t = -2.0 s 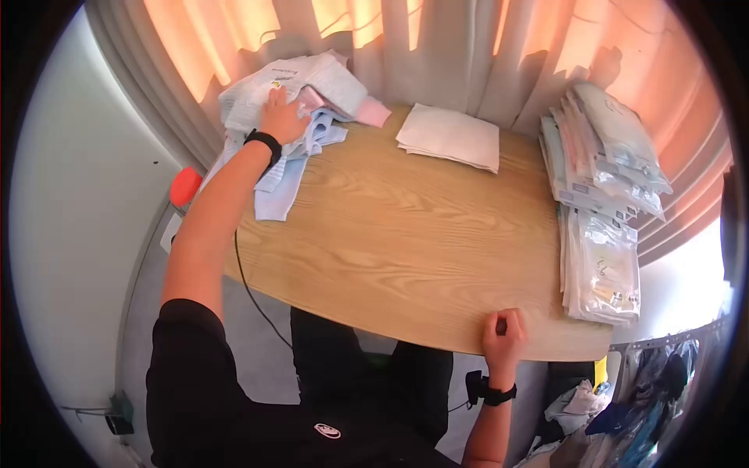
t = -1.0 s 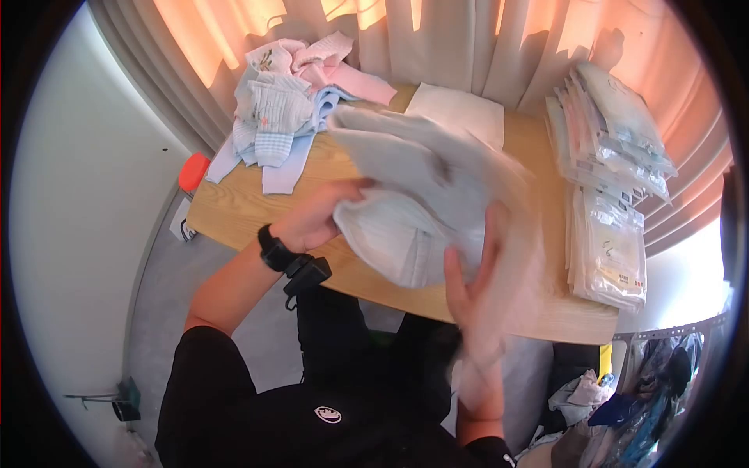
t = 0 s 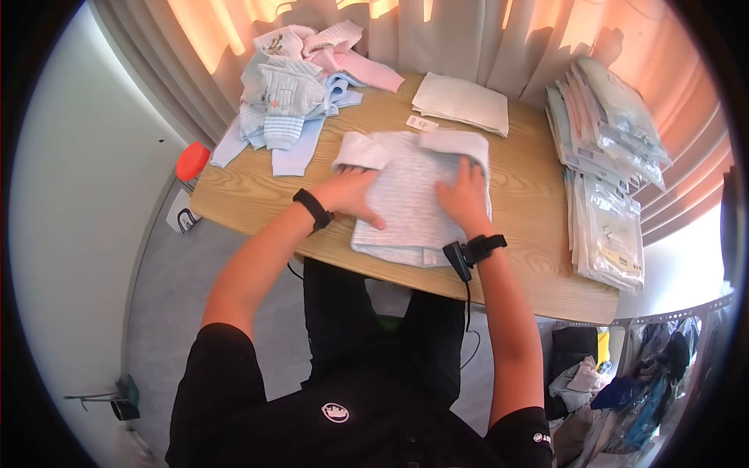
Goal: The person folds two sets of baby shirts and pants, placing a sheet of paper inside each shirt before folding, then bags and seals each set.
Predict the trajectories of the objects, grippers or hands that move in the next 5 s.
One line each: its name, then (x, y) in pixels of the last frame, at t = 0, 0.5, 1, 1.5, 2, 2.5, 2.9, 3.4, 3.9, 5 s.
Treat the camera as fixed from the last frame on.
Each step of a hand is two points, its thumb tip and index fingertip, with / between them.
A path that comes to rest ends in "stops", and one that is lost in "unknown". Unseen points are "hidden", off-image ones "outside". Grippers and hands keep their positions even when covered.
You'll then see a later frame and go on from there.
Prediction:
light grey striped baby shirt: (412, 197) (421, 198) (426, 192) (425, 167) (422, 156) (415, 157) (418, 154) (416, 157) (410, 174) (412, 182)
white paper sheet: (461, 102) (461, 102) (461, 102) (461, 102) (461, 102) (461, 102) (458, 93) (450, 95) (416, 139) (419, 143)
left hand: (378, 229)/(379, 165) (373, 226)/(369, 170) (323, 174)/(325, 176) (354, 161)/(346, 144) (367, 135)/(366, 115) (363, 137)/(370, 123) (350, 120)/(366, 116) (338, 107)/(370, 109) (367, 123)/(376, 115) (371, 137)/(384, 121)
right hand: (446, 188)/(469, 158) (465, 213)/(477, 179) (482, 201)/(486, 173) (470, 129)/(480, 119) (472, 131)/(479, 124) (474, 128)/(481, 121) (480, 120)/(487, 106) (479, 133)/(482, 118) (462, 196)/(463, 178) (474, 183)/(476, 173)

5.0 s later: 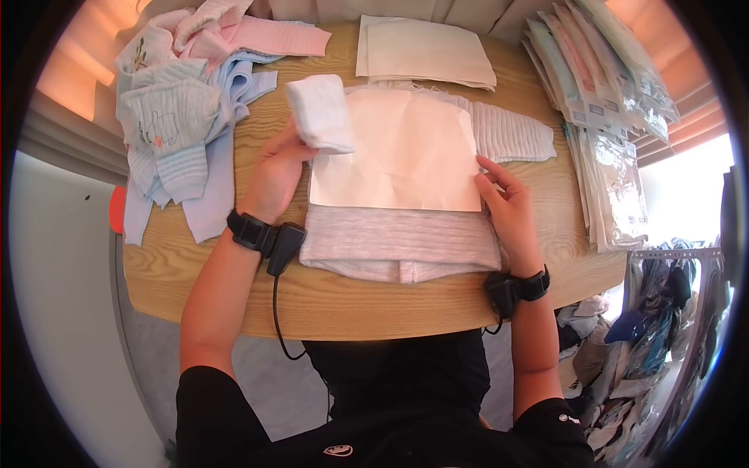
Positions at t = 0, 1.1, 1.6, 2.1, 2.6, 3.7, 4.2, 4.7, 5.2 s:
light grey striped baby shirt: (400, 220) (399, 193) (399, 188) (389, 181) (389, 196) (371, 169) (372, 178) (370, 179) (366, 176)
white paper sheet: (398, 152) (380, 184) (380, 184) (380, 184) (386, 194) (370, 165) (364, 178) (366, 183) (359, 177)
left hand: (309, 150)/(322, 115) (329, 143)/(322, 122) (329, 144)/(323, 122) (330, 141)/(326, 123) (337, 142)/(328, 127) (283, 120)/(272, 99) (277, 135)/(289, 110) (277, 135)/(292, 112) (283, 124)/(274, 98)
right hand: (479, 180)/(475, 160) (528, 174)/(519, 152) (545, 160)/(529, 143) (427, 195)/(417, 140) (489, 155)/(473, 134) (470, 194)/(464, 217) (466, 196)/(469, 226) (462, 200)/(463, 231) (459, 261)/(428, 243)

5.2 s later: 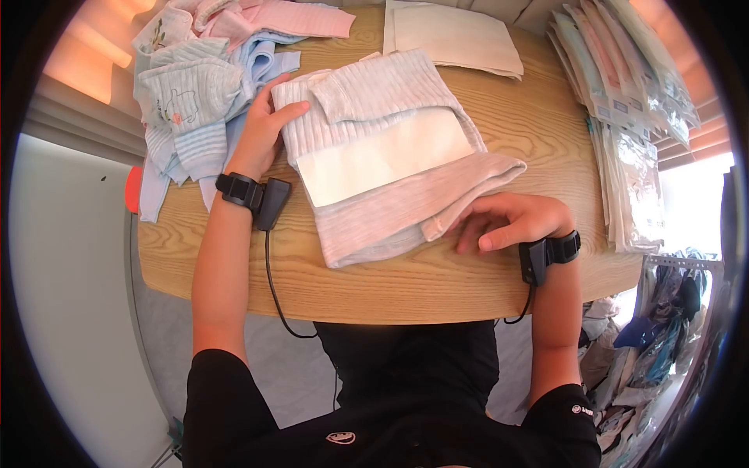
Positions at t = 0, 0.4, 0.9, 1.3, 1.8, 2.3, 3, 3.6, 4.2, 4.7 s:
light grey striped baby shirt: (389, 157) (386, 158) (382, 150) (382, 140) (409, 143) (424, 151) (424, 151) (424, 151) (399, 142) (423, 193)
white paper sheet: (384, 154) (382, 157) (373, 157) (341, 160) (359, 181) hidden hidden hidden hidden hidden
clear plastic bag with yellow label: (631, 191) (631, 191) (631, 191) (631, 191) (631, 191) (631, 191) (624, 204) (429, 292) (172, 331) (248, 276)
left hand: (306, 103)/(297, 78) (314, 109)/(310, 85) (313, 110)/(309, 85) (317, 112)/(311, 87) (330, 122)/(328, 97) (305, 248)/(284, 185) (402, 341)/(383, 295) (328, 384)/(347, 354) (220, 399)/(151, 401) (279, 361)/(223, 336)
right hand: (480, 248)/(448, 229) (483, 254)/(435, 215) (489, 222)/(429, 160) (459, 230)/(422, 148) (429, 248)/(402, 198) (628, 230)/(646, 206) (645, 312)/(658, 299) (520, 404)/(525, 417) (419, 135)/(384, 73) (452, 184)/(456, 138)

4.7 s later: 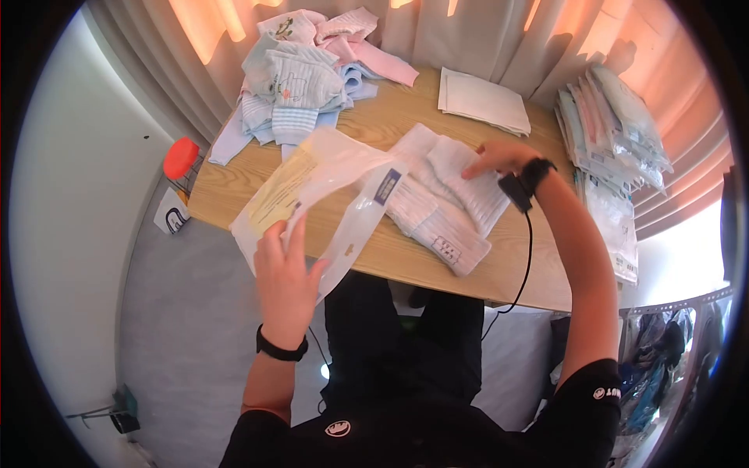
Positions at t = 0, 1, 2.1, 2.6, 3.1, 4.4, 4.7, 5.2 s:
light grey striped baby shirt: (445, 197) (486, 304) (494, 275) (491, 274) (492, 271) (492, 270) (491, 264) (488, 272)
white paper sheet: hidden (487, 321) (486, 272) (485, 267) (479, 266) (502, 258) (504, 251) hidden
clear plastic bag with yellow label: (316, 205) (419, 209) (462, 196) (465, 188) (460, 196) (466, 189) (459, 197) (444, 227)
left hand: (322, 265)/(302, 213) (438, 271)/(464, 235) (420, 264)/(419, 250) (426, 273)/(421, 252) (423, 266)/(421, 260) (430, 255)/(419, 264) (438, 273)/(432, 279) (450, 321)/(446, 320)
right hand: (467, 180)/(473, 163) (527, 327)/(526, 306) (524, 299)/(531, 283) (519, 303)/(519, 285) (503, 309)/(496, 293) (493, 310)/(489, 293) (494, 305)/(489, 287) (491, 300)/(484, 281)

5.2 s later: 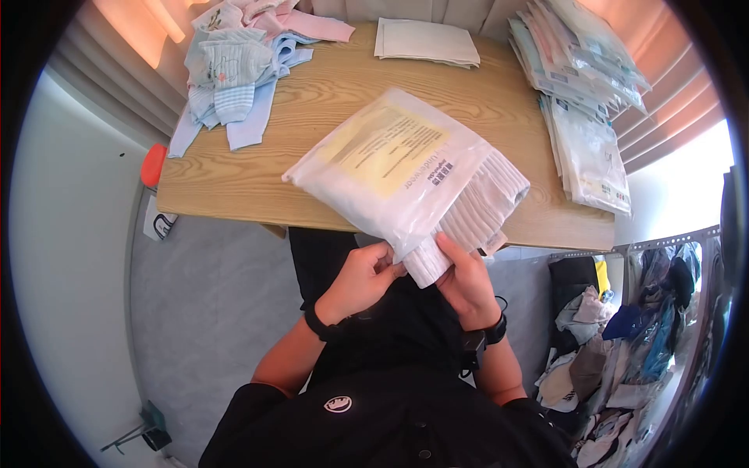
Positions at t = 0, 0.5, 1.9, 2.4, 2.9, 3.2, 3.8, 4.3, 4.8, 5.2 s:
light grey striped baby shirt: (442, 208) (427, 208) (421, 202) (424, 211) (428, 210) (437, 219) (439, 222) (439, 227) stops
clear plastic bag with yellow label: (392, 170) (385, 169) (421, 196) (425, 205) (429, 205) (439, 210) (444, 212) (451, 211) stops
left hand: (403, 267)/(399, 265) (393, 271)/(394, 251) (431, 267)/(433, 241) (439, 292)/(439, 260) (432, 270)/(444, 267) (436, 278)/(449, 274) (436, 271)/(452, 267) (443, 269)/(458, 272) (440, 263)/(455, 269) (444, 269)/(459, 274)
right hand: (442, 236)/(435, 217) (462, 214)/(456, 201) (455, 250)/(446, 227) (453, 251)/(476, 234) (475, 262)/(483, 246) (466, 274)/(476, 251) (467, 277)/(466, 244) (465, 240)/(467, 224) (474, 238)/(475, 232) (452, 261)/(468, 235)

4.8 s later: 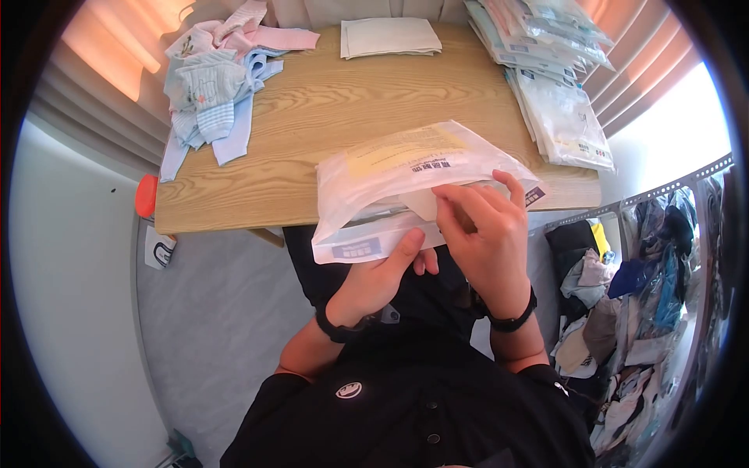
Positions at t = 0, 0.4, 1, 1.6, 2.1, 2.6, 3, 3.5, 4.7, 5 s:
left hand: (417, 227)/(434, 233) (420, 231)/(438, 237) (421, 237)/(434, 240) (422, 234)/(434, 238) (431, 240)/(440, 251) (431, 240)/(442, 247) (427, 239)/(440, 248) (426, 242)/(440, 239) (422, 243)/(436, 251) (412, 236)/(432, 242)
right hand: (444, 200)/(445, 194) (428, 223)/(439, 198) (437, 221)/(439, 213) (444, 224)/(445, 217) (448, 207)/(440, 192) (455, 224)/(439, 202) (476, 221)/(471, 200) (473, 218)/(462, 195) (474, 207)/(477, 173) (468, 241)/(466, 204)

